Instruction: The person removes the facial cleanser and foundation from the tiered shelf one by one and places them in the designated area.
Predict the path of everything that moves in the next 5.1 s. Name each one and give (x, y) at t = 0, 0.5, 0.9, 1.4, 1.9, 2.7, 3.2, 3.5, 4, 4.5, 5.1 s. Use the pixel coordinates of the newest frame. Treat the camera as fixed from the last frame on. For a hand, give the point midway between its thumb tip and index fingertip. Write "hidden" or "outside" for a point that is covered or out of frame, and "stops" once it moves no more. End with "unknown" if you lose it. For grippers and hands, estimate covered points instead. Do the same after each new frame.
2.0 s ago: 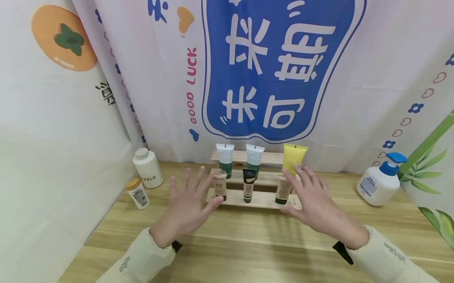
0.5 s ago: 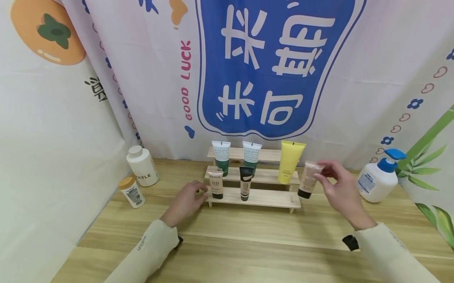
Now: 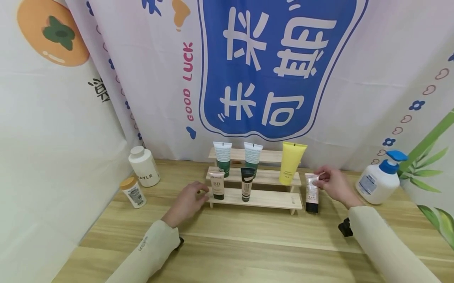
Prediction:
beige foundation tube with black cap: (312, 193) (306, 198) stops
black and beige foundation tube: (247, 184) (247, 184) (247, 184) (247, 184) (247, 184) (247, 184) (247, 184) (247, 185) (252, 185) (263, 185) (289, 187)
right hand: (307, 178) (298, 183) (299, 186) (305, 177) (304, 170) (255, 179) (244, 175) (243, 175) (248, 174) (261, 174) (287, 177)

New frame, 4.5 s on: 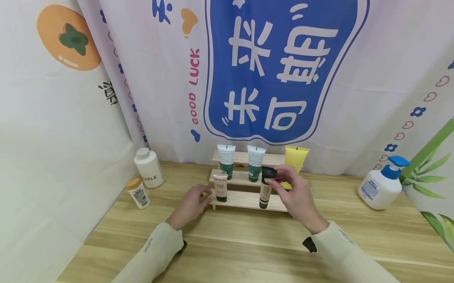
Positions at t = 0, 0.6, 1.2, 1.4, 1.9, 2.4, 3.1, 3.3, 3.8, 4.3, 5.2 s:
black and beige foundation tube: (266, 187) (292, 190) (320, 194) (322, 194) (322, 195) (321, 199) stops
right hand: (264, 176) (289, 179) (316, 178) (317, 175) (316, 177) (313, 183) (314, 185) (316, 184) (320, 177) (296, 188) (236, 184)

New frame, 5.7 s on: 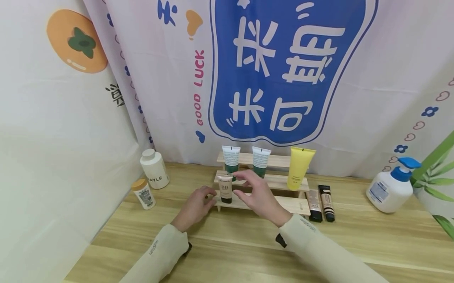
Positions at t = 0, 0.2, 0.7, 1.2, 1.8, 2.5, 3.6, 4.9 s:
beige BB cream tube with black cap: (226, 189) (226, 189) (225, 189) (240, 186) (280, 174) (324, 178) (341, 202) hidden
right hand: (227, 183) (223, 183) (222, 182) (236, 179) (280, 168) (325, 169) (335, 186) (304, 159)

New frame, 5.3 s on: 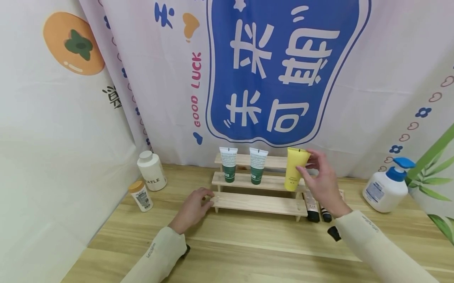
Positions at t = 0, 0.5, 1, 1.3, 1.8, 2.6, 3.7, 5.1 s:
yellow facial cleanser tube: (295, 169) (298, 177) (318, 204) (328, 230) (325, 253) stops
white and green cleanser tube: (258, 166) (258, 166) (258, 166) (258, 166) (258, 166) (258, 166) (258, 166) (295, 170)
right hand: (295, 159) (298, 165) (314, 186) (320, 205) (312, 227) (314, 231) (267, 167) (293, 160)

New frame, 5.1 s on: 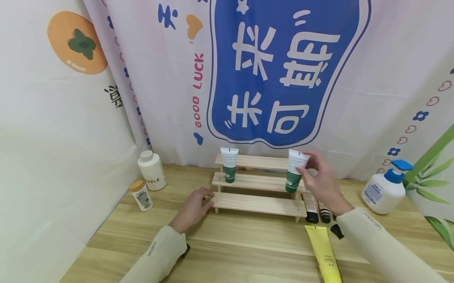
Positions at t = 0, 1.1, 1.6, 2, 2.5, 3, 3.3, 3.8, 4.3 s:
white and green cleanser tube: (295, 171) (354, 244) (349, 251) (347, 252) (350, 254) (355, 261) stops
right hand: (293, 161) (338, 222) (334, 230) (334, 232) (336, 230) (319, 210) (302, 196) (275, 182) (251, 175)

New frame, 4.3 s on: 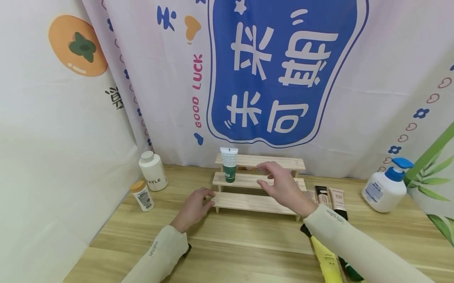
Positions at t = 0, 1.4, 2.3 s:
white and green cleanser tube: (229, 164) (246, 163) (318, 168)
right hand: (250, 174) (241, 153) (316, 157)

